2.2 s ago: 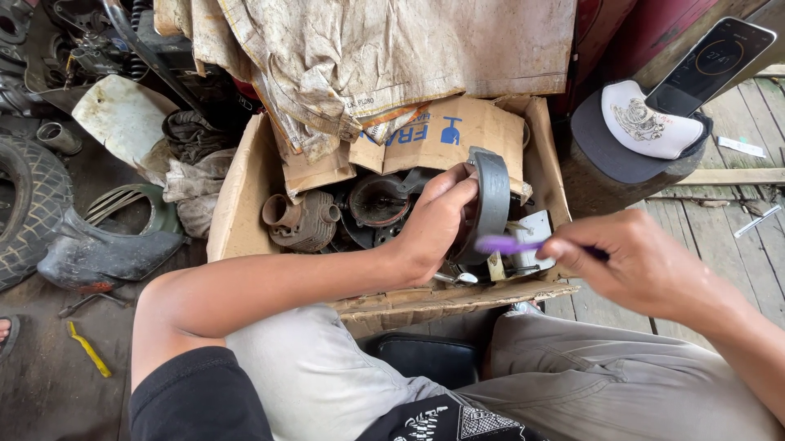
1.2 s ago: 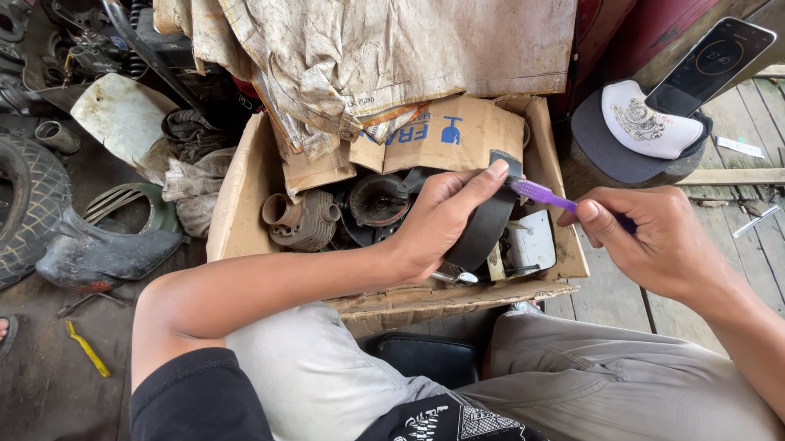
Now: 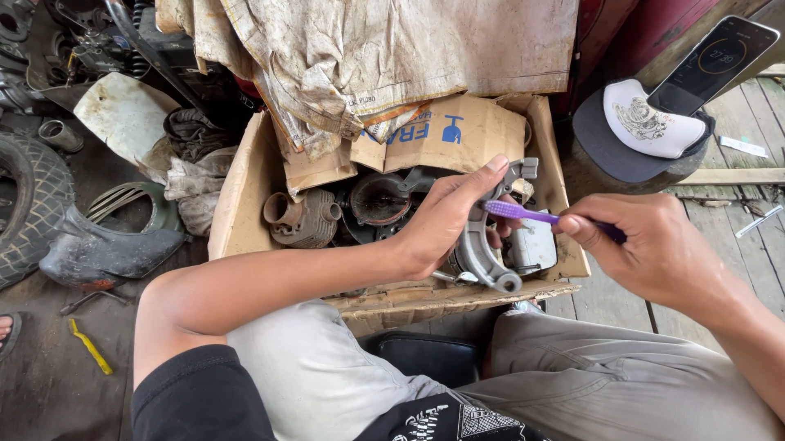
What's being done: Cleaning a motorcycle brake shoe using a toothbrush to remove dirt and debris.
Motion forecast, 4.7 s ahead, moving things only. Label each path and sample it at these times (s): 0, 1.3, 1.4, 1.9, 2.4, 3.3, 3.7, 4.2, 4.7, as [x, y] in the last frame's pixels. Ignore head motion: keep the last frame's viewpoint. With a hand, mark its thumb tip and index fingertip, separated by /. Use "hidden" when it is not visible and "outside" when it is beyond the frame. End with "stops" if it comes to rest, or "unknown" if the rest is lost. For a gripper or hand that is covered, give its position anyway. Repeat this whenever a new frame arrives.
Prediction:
curved grey metal brake shoe: [473, 229] [474, 248] [474, 246] [474, 244] [470, 242] [461, 249] [463, 251] [462, 244] [462, 264]
purple toothbrush: [551, 219] [540, 255] [540, 265] [536, 266] [537, 269] [546, 229] [552, 226] [564, 214] [539, 244]
left hand: [501, 158]/[519, 213] [523, 186]/[518, 250] [521, 185]/[518, 240] [521, 191]/[498, 234] [517, 188]/[481, 229] [519, 194]/[480, 230] [514, 195]/[508, 243] [511, 186]/[498, 238] [522, 206]/[497, 246]
right hand: [563, 225]/[569, 237] [556, 262]/[573, 274] [552, 272]/[571, 284] [552, 275]/[553, 275] [552, 275]/[548, 274] [556, 233]/[552, 216] [559, 234]/[556, 219] [570, 216]/[574, 209] [548, 255]/[554, 248]

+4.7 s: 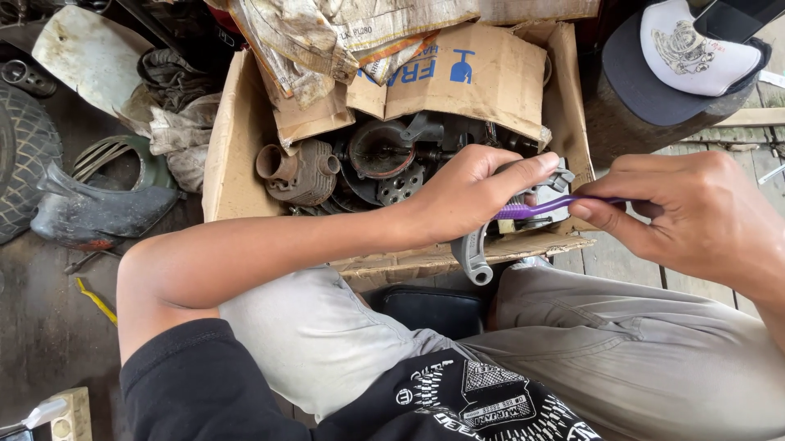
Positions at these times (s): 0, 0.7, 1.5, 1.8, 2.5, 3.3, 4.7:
curved grey metal brake shoe: [480, 227] [480, 224] [487, 220] [488, 203] [492, 206] [484, 193] [490, 201]
purple toothbrush: [568, 201] [565, 200] [574, 198] [612, 162] [587, 176] [564, 189] [561, 223]
left hand: [556, 157]/[521, 205] [554, 150]/[529, 208] [556, 145]/[537, 199] [544, 127]/[525, 191] [549, 132]/[509, 182] [536, 118]/[516, 173] [542, 131]/[515, 186]
right hand: [579, 213]/[584, 205] [578, 213]/[581, 203] [583, 214]/[587, 205] [616, 166]/[623, 153] [601, 188]/[599, 180] [585, 197]/[582, 204] [575, 231]/[578, 233]

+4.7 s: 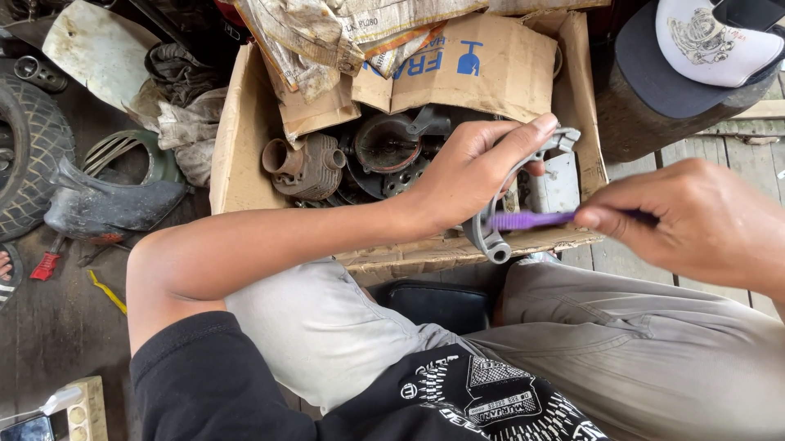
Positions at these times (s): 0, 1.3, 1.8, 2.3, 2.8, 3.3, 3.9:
curved grey metal brake shoe: [493, 194] [489, 168] [492, 185] [487, 174] [487, 168] [492, 220] [484, 220]
purple toothbrush: [568, 217] [569, 223] [569, 226] [573, 233] [584, 235] [564, 209] [573, 196]
left hand: [548, 121]/[520, 179] [529, 96]/[511, 159] [545, 107]/[528, 170] [530, 96]/[526, 159] [526, 90]/[523, 159] [560, 147]/[542, 213] [553, 154]/[527, 214]
right hand: [581, 225]/[585, 227] [586, 229]/[591, 242] [588, 230]/[575, 228] [591, 238]/[573, 230] [605, 242]/[586, 233] [577, 214]/[580, 208] [582, 208]/[584, 199]

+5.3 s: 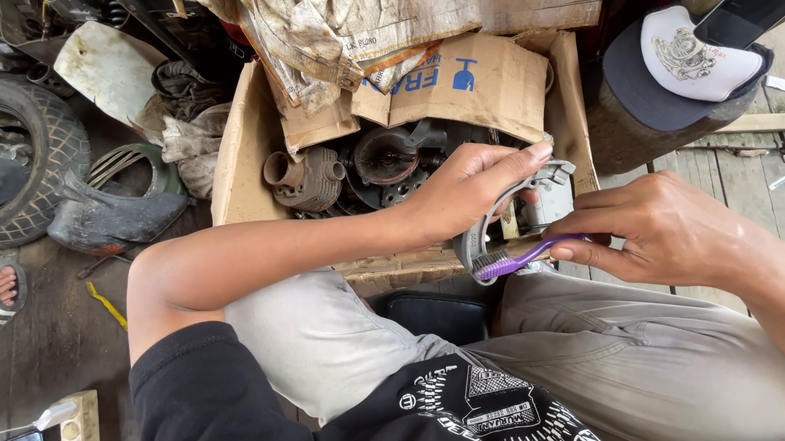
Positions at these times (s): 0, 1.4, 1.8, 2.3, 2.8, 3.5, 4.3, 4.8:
curved grey metal brake shoe: [483, 214] [482, 234] [475, 174] [478, 191] [480, 198] [476, 181] [483, 201] [481, 180]
purple toothbrush: [543, 245] [579, 199] [646, 130] [600, 169] [613, 154] [622, 145] [598, 175] [637, 139]
left hand: [546, 146]/[498, 192] [559, 165]/[525, 212] [511, 108]/[509, 174] [520, 120]/[500, 183] [522, 130]/[502, 183] [512, 121]/[505, 177] [536, 138]/[493, 185] [520, 119]/[501, 167]
right hand: [559, 253]/[555, 245] [575, 214]/[590, 196] [647, 138]/[673, 155] [605, 174]/[618, 173] [613, 156]/[629, 160] [628, 151]/[660, 187] [608, 175]/[619, 171] [639, 141]/[652, 161]

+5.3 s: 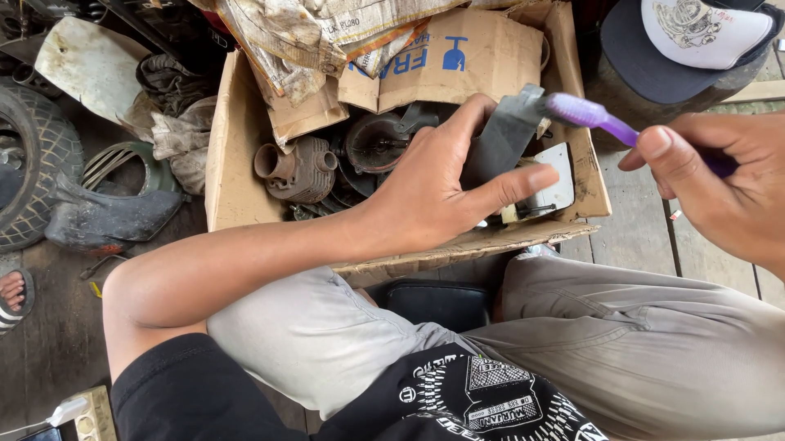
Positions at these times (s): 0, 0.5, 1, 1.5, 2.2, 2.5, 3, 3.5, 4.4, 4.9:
curved grey metal brake shoe: [502, 145] [514, 191] [505, 165] [489, 178] [471, 173] [470, 166] [462, 157] [471, 179] [480, 182] [480, 182]
purple toothbrush: [628, 135] [580, 173] [603, 162] [612, 153] [547, 203] [556, 194] [539, 220] [545, 201] [544, 228] [562, 186]
left hand: [550, 174]/[510, 151] [554, 237]/[514, 175] [561, 214]/[509, 155] [508, 112]/[527, 167] [488, 86]/[520, 166] [478, 81]/[516, 160] [469, 72]/[508, 149] [484, 95]/[516, 168] [500, 105]/[522, 182] [501, 103]/[526, 179]
right hand: [640, 134]/[627, 168] [593, 177]/[591, 196] [614, 168]/[604, 184] [628, 149]/[606, 183] [561, 207]/[604, 229] [578, 195]/[563, 212] [554, 223]/[565, 230] [560, 205]/[567, 205] [558, 240]/[549, 221] [575, 196]/[573, 187]

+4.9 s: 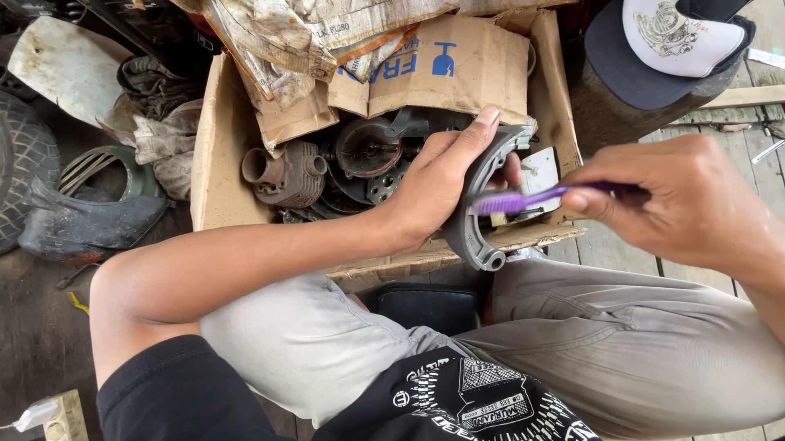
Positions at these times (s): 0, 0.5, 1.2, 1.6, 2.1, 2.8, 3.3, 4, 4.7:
purple toothbrush: [553, 192] [539, 222] [530, 226] [532, 217] [554, 177] [566, 160] [529, 241] [536, 223] [532, 226]
left hand: [494, 111]/[519, 185] [491, 105]/[515, 181] [494, 106]/[516, 181] [496, 108]/[521, 185] [495, 107]/[519, 176] [478, 98]/[519, 173] [481, 97]/[517, 170] [491, 100]/[519, 178] [495, 103]/[520, 183]
right hand: [566, 203]/[564, 193] [550, 241]/[539, 222] [547, 228]/[544, 225] [543, 227]/[542, 221] [568, 185]/[571, 195] [569, 169]/[583, 203] [539, 252]/[540, 243] [547, 233]/[547, 224] [547, 235]/[540, 226]

